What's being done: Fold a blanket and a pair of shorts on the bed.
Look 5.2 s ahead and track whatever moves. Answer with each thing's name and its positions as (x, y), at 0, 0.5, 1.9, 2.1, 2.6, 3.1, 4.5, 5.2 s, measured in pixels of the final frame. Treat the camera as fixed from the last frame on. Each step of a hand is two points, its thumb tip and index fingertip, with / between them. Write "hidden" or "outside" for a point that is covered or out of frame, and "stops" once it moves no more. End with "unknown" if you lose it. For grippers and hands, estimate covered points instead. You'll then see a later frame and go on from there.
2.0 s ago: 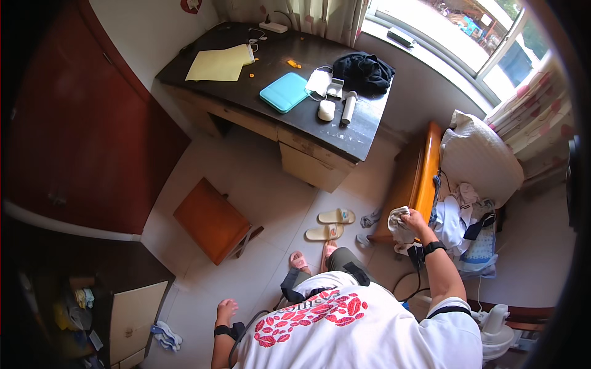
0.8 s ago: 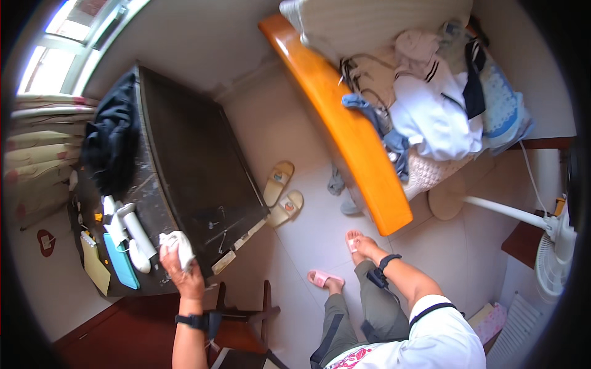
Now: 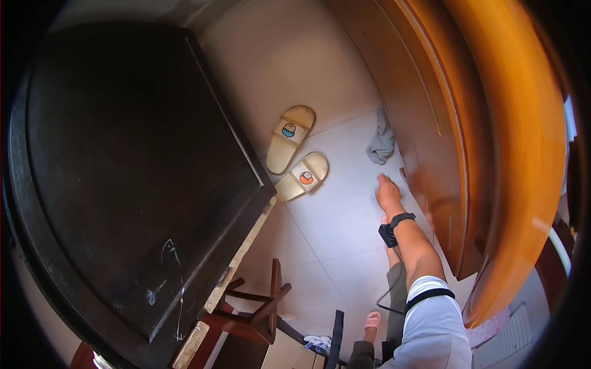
crumpled whitish cleaning rag: (102, 363) (121, 365) (119, 343) (122, 347) (177, 361) outside outside outside
pair of grey socks: (381, 143) (346, 205) hidden hidden hidden hidden hidden hidden
left hand: outside/(114, 357) outside/(117, 353) (154, 356)/(124, 354) (157, 358)/(124, 355) (203, 364)/(186, 368) outside outside outside
right hand: (384, 186)/(379, 177) (350, 213)/(353, 209) unknown

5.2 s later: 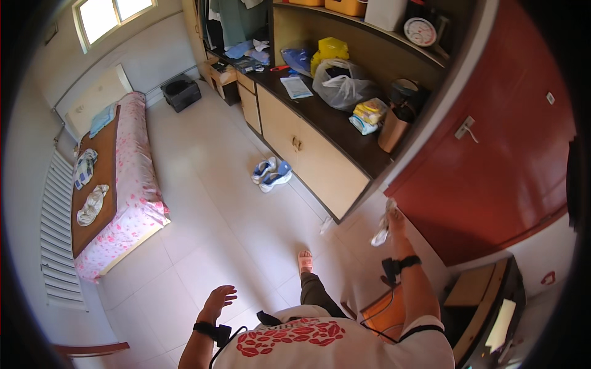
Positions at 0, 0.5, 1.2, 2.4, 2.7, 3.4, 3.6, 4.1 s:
crumpled whitish cleaning rag: (382, 228) (365, 167) (342, 144) (333, 141) (320, 140) (278, 107) (264, 93) (285, 110)
left hand: (229, 288)/(233, 288) (187, 288)/(189, 292) (177, 201)/(180, 206) (184, 99)/(185, 104) (197, 83)/(198, 88) (208, 78)/(205, 85) (211, 78)/(210, 86) unknown
right hand: (388, 212)/(388, 209) (360, 170)/(364, 162) (338, 150)/(341, 141) (327, 140)/(338, 138) (316, 140)/(324, 139) (279, 104)/(284, 107) (261, 95)/(267, 92) (284, 107)/(288, 112)

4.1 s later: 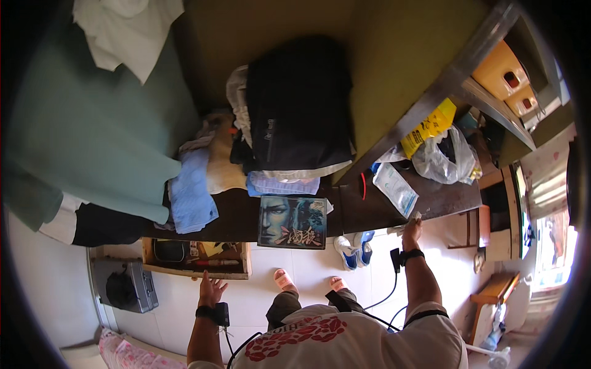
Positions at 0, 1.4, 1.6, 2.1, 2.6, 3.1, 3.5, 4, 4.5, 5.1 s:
crumpled whitish cleaning rag: (414, 219) (384, 212) (377, 209) (365, 230) (180, 300) (127, 308) (126, 300) (123, 292) hidden hidden
right hand: (412, 218)/(415, 216) (375, 219)/(376, 205) (373, 213)/(374, 200) (358, 227)/(360, 223) (183, 288)/(181, 284) (125, 291)/(127, 294) (124, 285)/(127, 288) (121, 277)/(124, 277) (174, 258)/(173, 253) (149, 270)/(150, 265)

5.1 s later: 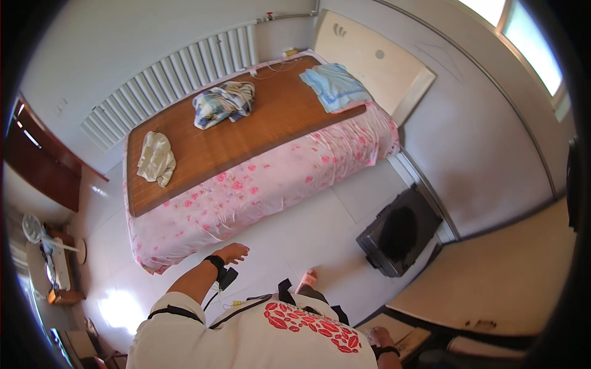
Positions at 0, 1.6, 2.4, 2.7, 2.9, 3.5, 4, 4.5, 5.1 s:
crumpled whitish cleaning rag: hidden (268, 137) (246, 146) stops
blue, green and cream checkered blanket: (223, 103) (223, 103) (214, 105) (212, 104) (214, 105) (214, 108) (183, 86) (201, 106) (144, 92)
left hand: (245, 254)/(245, 253) (210, 225)/(213, 227) (217, 236)/(221, 238) (204, 212)/(207, 216) (200, 208)/(203, 212) (212, 232)/(216, 237) (168, 175)/(176, 179) (176, 126)/(176, 119) (70, 61)/(74, 57)
right hand: (368, 331)/(370, 332) (270, 134)/(269, 138) (232, 115)/(233, 112) (223, 117)/(225, 116) (228, 117)/(228, 113) (225, 120)/(228, 121) (173, 106)/(165, 112) (219, 121)/(206, 116) (230, 103)/(229, 93)

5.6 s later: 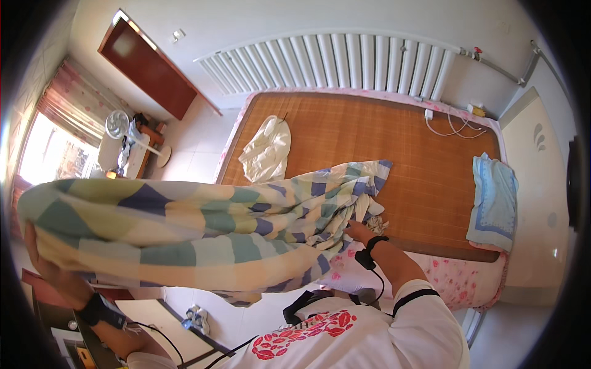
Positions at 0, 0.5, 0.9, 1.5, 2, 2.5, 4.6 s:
blue, green and cream checkered blanket: (208, 229) (208, 277) (211, 248) (318, 131) (368, 161) (357, 158) (273, 237)
left hand: (51, 239)/(32, 217) (57, 318)/(46, 309) (85, 324)/(82, 316) (239, 208)/(237, 177) (295, 207)/(286, 181) (308, 222)/(305, 202) (158, 242)/(155, 229)
right hand: (344, 231)/(348, 221) (311, 222)/(297, 230) (294, 98)/(279, 97) (276, 78)/(251, 58) (382, 93)/(342, 85) (363, 67)/(319, 80) (372, 218)/(370, 216)

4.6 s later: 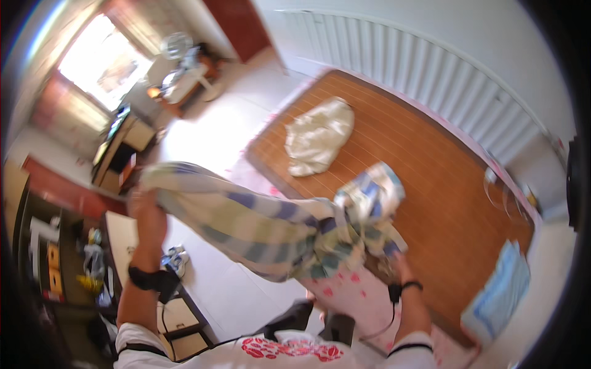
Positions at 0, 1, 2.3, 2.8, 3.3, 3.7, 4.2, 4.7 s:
crumpled whitish cleaning rag: (387, 267) (356, 262) (146, 324) (131, 301) (118, 291) (121, 293) (116, 290) (116, 290)
blue, green and cream checkered blanket: (286, 226) (315, 230) stops
left hand: (157, 199)/(158, 183) (285, 280)/(294, 246) (142, 322)/(144, 325) (131, 300)/(132, 302) (124, 291)/(121, 291) (129, 293)/(127, 294) (133, 255)/(131, 253) (161, 236)/(165, 236)
right hand: (392, 252)/(391, 249) (332, 269)/(331, 263) (238, 263)/(241, 262) (241, 241)/(244, 240) (226, 257)/(229, 257) (205, 260)/(209, 258) (228, 285)/(232, 283) (280, 335)/(279, 335)

